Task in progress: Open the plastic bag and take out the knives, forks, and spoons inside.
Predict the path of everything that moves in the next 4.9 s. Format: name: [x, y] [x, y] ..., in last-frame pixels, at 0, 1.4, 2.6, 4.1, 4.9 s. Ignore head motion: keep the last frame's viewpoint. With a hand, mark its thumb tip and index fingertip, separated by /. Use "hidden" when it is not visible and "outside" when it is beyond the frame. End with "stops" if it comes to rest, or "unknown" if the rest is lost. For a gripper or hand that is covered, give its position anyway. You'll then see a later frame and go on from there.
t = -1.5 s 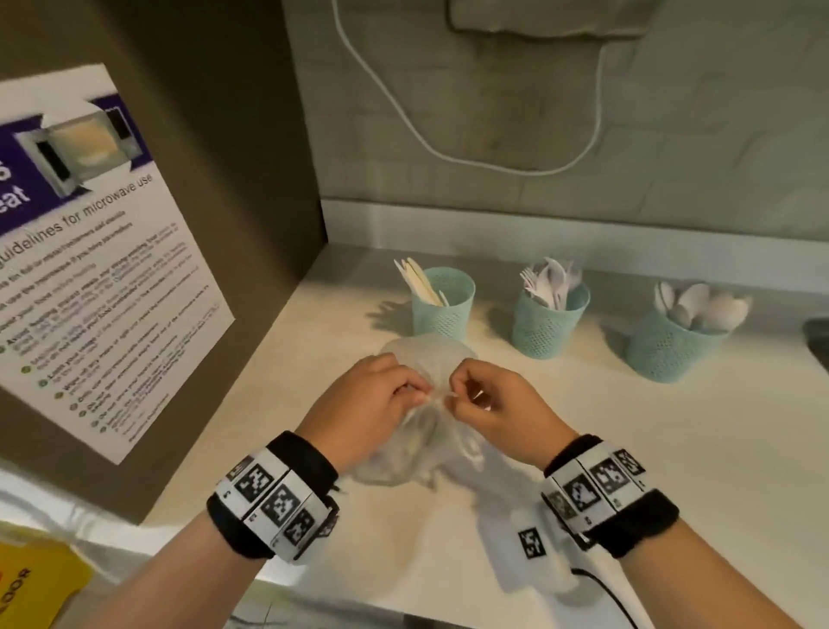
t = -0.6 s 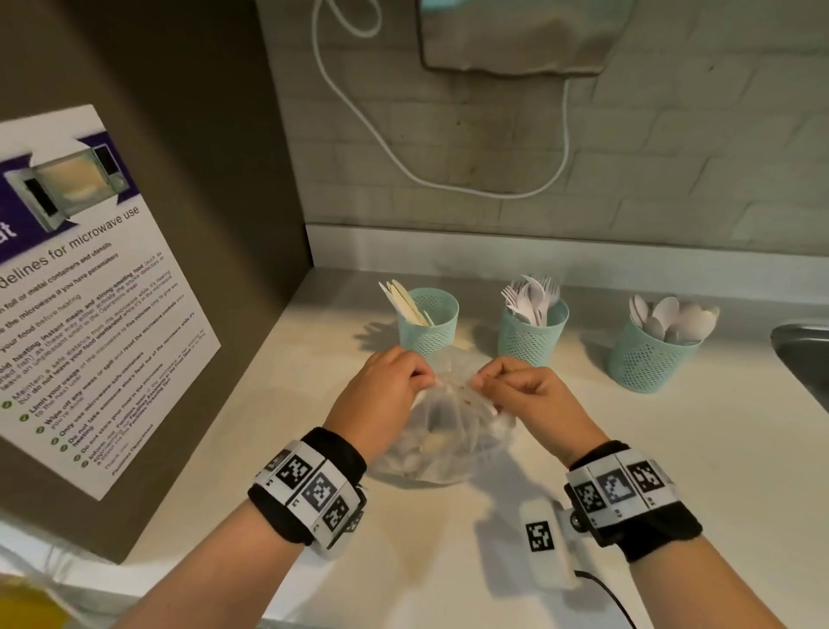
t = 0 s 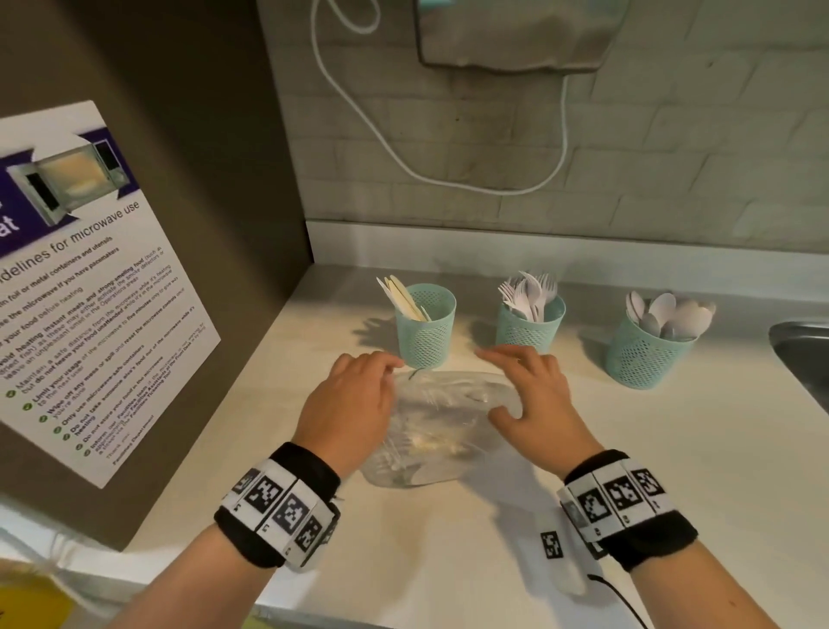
clear plastic bag: [438, 428] [421, 430] [412, 427] [408, 434] [413, 449]
first bunch of plastic cutlery: hidden [414, 416] [414, 416] [394, 423] [407, 413]
left hand: [392, 375]/[404, 357] [371, 386]/[355, 390] [345, 420]/[352, 357] [323, 443]/[351, 372] [351, 398]/[372, 386]
right hand: [491, 409]/[473, 361] [515, 421]/[506, 397] [473, 411]/[451, 393] [414, 462]/[421, 422] [425, 456]/[429, 428]

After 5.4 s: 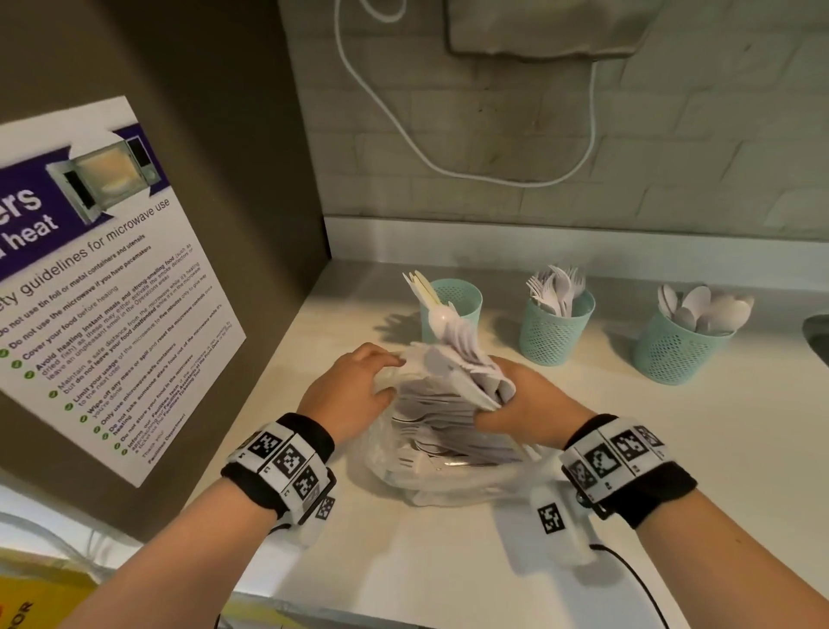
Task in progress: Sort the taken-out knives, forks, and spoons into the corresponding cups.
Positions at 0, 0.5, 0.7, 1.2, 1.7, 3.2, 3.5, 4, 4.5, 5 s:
first bunch of plastic cutlery: [464, 359] [530, 348] [548, 318] [470, 302] [432, 283] [412, 266] [367, 254] [386, 258] [402, 253] [379, 250]
pair of plastic knives: hidden hidden hidden hidden [441, 297] [444, 289] [477, 222] hidden hidden hidden
cream plastic knife: hidden hidden hidden hidden [406, 276] [399, 264] [353, 249] [372, 260] [408, 244] [477, 214]
left hand: [393, 385]/[404, 357] [372, 423]/[396, 392] [410, 381]/[414, 363] [484, 375]/[508, 336] [472, 322]/[475, 291] [442, 292]/[443, 279] [401, 271]/[404, 276] [416, 284]/[417, 287] [433, 297]/[423, 290] [413, 275]/[413, 276]
right hand: [473, 420]/[468, 388] [511, 393]/[511, 391] [501, 344]/[492, 339] [439, 329]/[414, 311] [436, 284]/[471, 269] [429, 263]/[429, 271] [474, 200]/[475, 208] [445, 268]/[446, 251] [397, 245]/[420, 244] [479, 180]/[475, 198]

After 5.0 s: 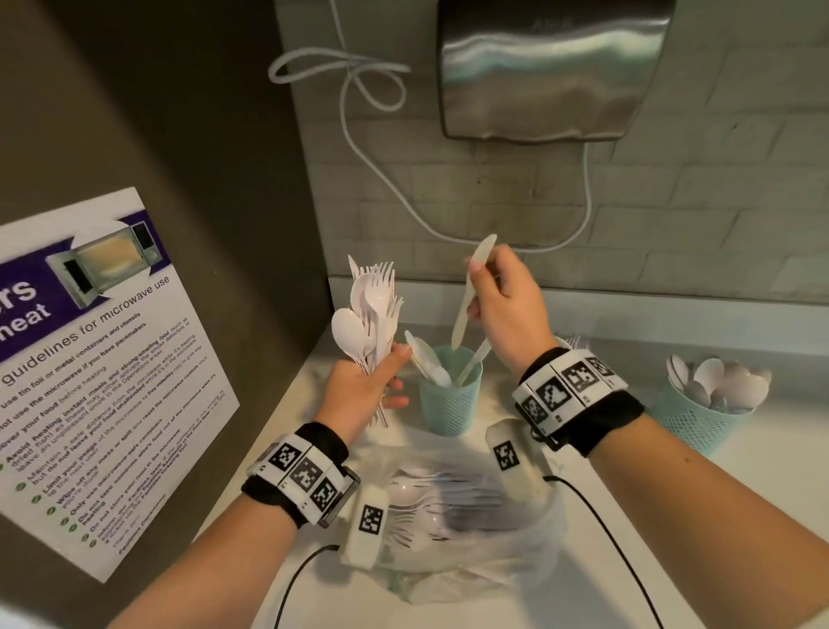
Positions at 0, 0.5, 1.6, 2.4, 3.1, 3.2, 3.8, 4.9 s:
first bunch of plastic cutlery: [369, 331] [397, 344] [416, 340] [499, 292] [517, 302] [520, 302] [565, 320] [529, 297]
bunch of white plastic forks: hidden hidden [451, 319] [622, 287] [563, 357] stops
few white plastic forks: hidden hidden hidden [516, 262] [535, 277] [539, 274] [610, 280] [681, 264]
left hand: [408, 349]/[408, 349] [410, 369]/[410, 348] [438, 361]/[450, 360] [527, 312]/[520, 322] [544, 324]/[534, 324] [549, 324]/[539, 323] [595, 321]/[598, 355] [560, 307]/[545, 313]
right hand: [472, 258]/[469, 275] [457, 358]/[450, 336] [430, 340]/[426, 340] [606, 288]/[618, 297] [573, 337]/[573, 304] [572, 345]/[569, 315] [593, 286]/[568, 321] [650, 279]/[653, 283]

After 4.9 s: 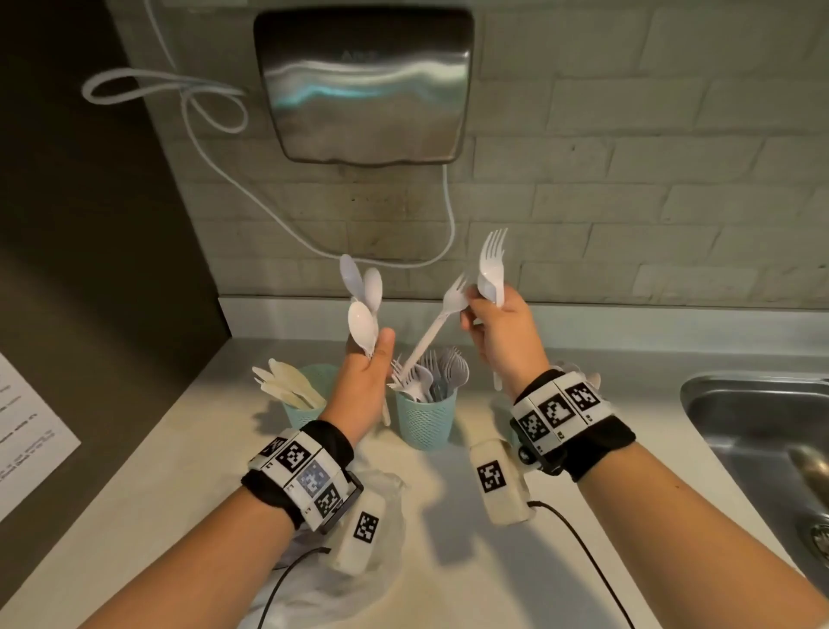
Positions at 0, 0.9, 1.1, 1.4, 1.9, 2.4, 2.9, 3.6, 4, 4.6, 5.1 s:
first bunch of plastic cutlery: [364, 318] [366, 328] [364, 328] [360, 329] [366, 327] [465, 348] [536, 344] [586, 364] [567, 377] hidden hidden
few white plastic forks: [492, 283] [461, 308] [450, 320] [439, 348] [425, 374] hidden hidden hidden hidden hidden hidden
left hand: [388, 327]/[387, 331] [381, 341]/[386, 356] [380, 344]/[385, 359] [376, 344]/[381, 362] [379, 348]/[384, 357] [468, 385]/[471, 365] [563, 340]/[553, 339] [550, 415]/[536, 387] [555, 408]/[538, 396] [487, 426]/[487, 415] [255, 562]/[259, 519]
right hand: [471, 297]/[467, 301] [448, 320]/[444, 339] [427, 333]/[425, 338] [411, 359]/[424, 368] [422, 366]/[414, 361] [432, 339]/[457, 274] [545, 395]/[541, 353] [554, 373]/[557, 373] [560, 386]/[597, 352] [517, 407]/[510, 392] [344, 535]/[332, 533]

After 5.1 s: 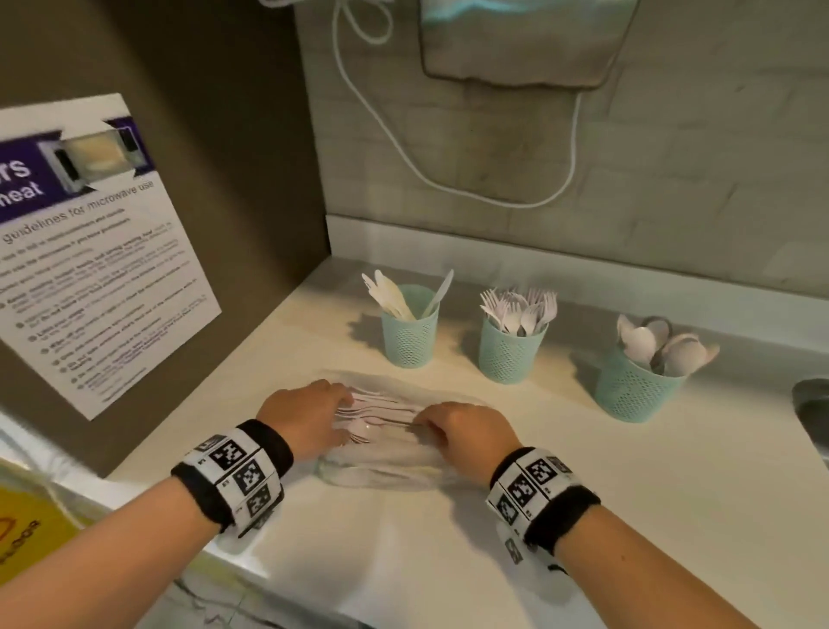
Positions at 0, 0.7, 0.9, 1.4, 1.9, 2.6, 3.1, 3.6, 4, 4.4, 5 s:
clear plastic bag: [395, 434] [371, 437] [366, 444] [363, 440] [366, 420] [365, 425] [373, 417] stops
second bunch of plastic cutlery: [382, 415] [366, 435] [360, 439] [368, 415] [363, 402] [402, 340] [414, 284] [384, 269] [373, 280] [347, 267] [363, 261]
white plastic knife: hidden hidden hidden hidden hidden hidden hidden [410, 263] [401, 271] [445, 226] hidden
left hand: [349, 429]/[353, 400] [349, 471]/[343, 427] [333, 487]/[338, 426] [313, 432]/[324, 405] [300, 423]/[335, 374] [320, 416]/[334, 376] [423, 350]/[431, 321] [409, 319]/[417, 293] [404, 307]/[405, 300] [375, 288]/[374, 278] [389, 289]/[380, 288]
right hand: [424, 428]/[412, 425] [379, 483]/[379, 439] [378, 476]/[389, 451] [386, 445]/[399, 427] [368, 430]/[388, 392] [388, 377]/[393, 373] [382, 310]/[358, 307] [379, 280]/[393, 268] [394, 267]/[407, 257] [454, 196]/[447, 189] [420, 259]/[416, 231]

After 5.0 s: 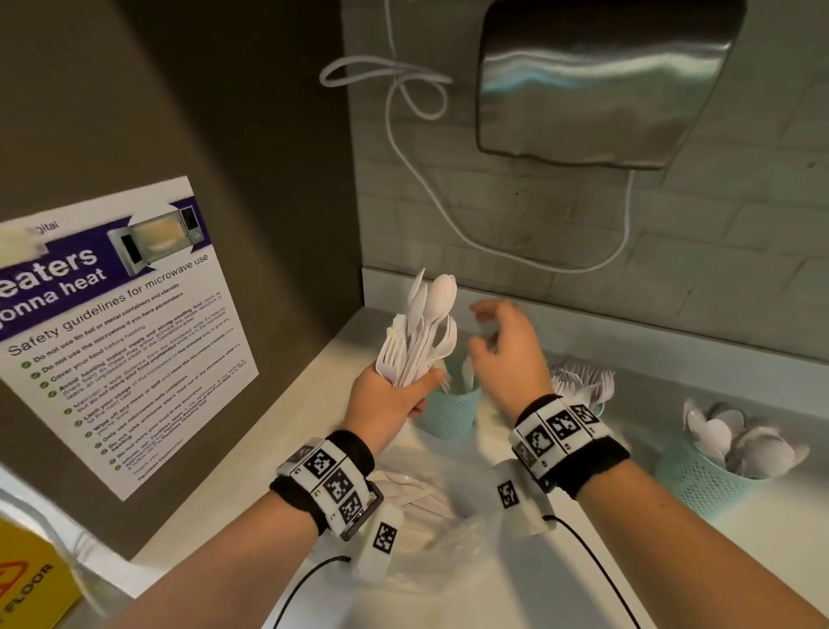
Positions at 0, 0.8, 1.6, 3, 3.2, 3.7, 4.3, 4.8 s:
second bunch of plastic cutlery: [416, 340] [431, 372] [410, 351] [423, 373] [428, 367] [429, 360] [407, 353] [409, 326]
white plastic knife: hidden [427, 342] [495, 308] hidden hidden hidden hidden hidden
off-white plastic knife: hidden hidden hidden hidden [422, 337] [463, 248] [470, 360] hidden
left hand: [442, 371]/[432, 368] [456, 405]/[442, 384] [424, 380]/[415, 375] [455, 395]/[443, 384] [453, 395]/[446, 383] [430, 388]/[433, 386] [417, 369]/[420, 376] [421, 347]/[422, 361]
right hand: [474, 337]/[469, 307] [427, 315]/[420, 325] [504, 254]/[495, 271] [410, 358]/[407, 348] [410, 335]/[413, 326] [477, 199]/[480, 205] [481, 323]/[475, 330] [438, 408]/[425, 381]

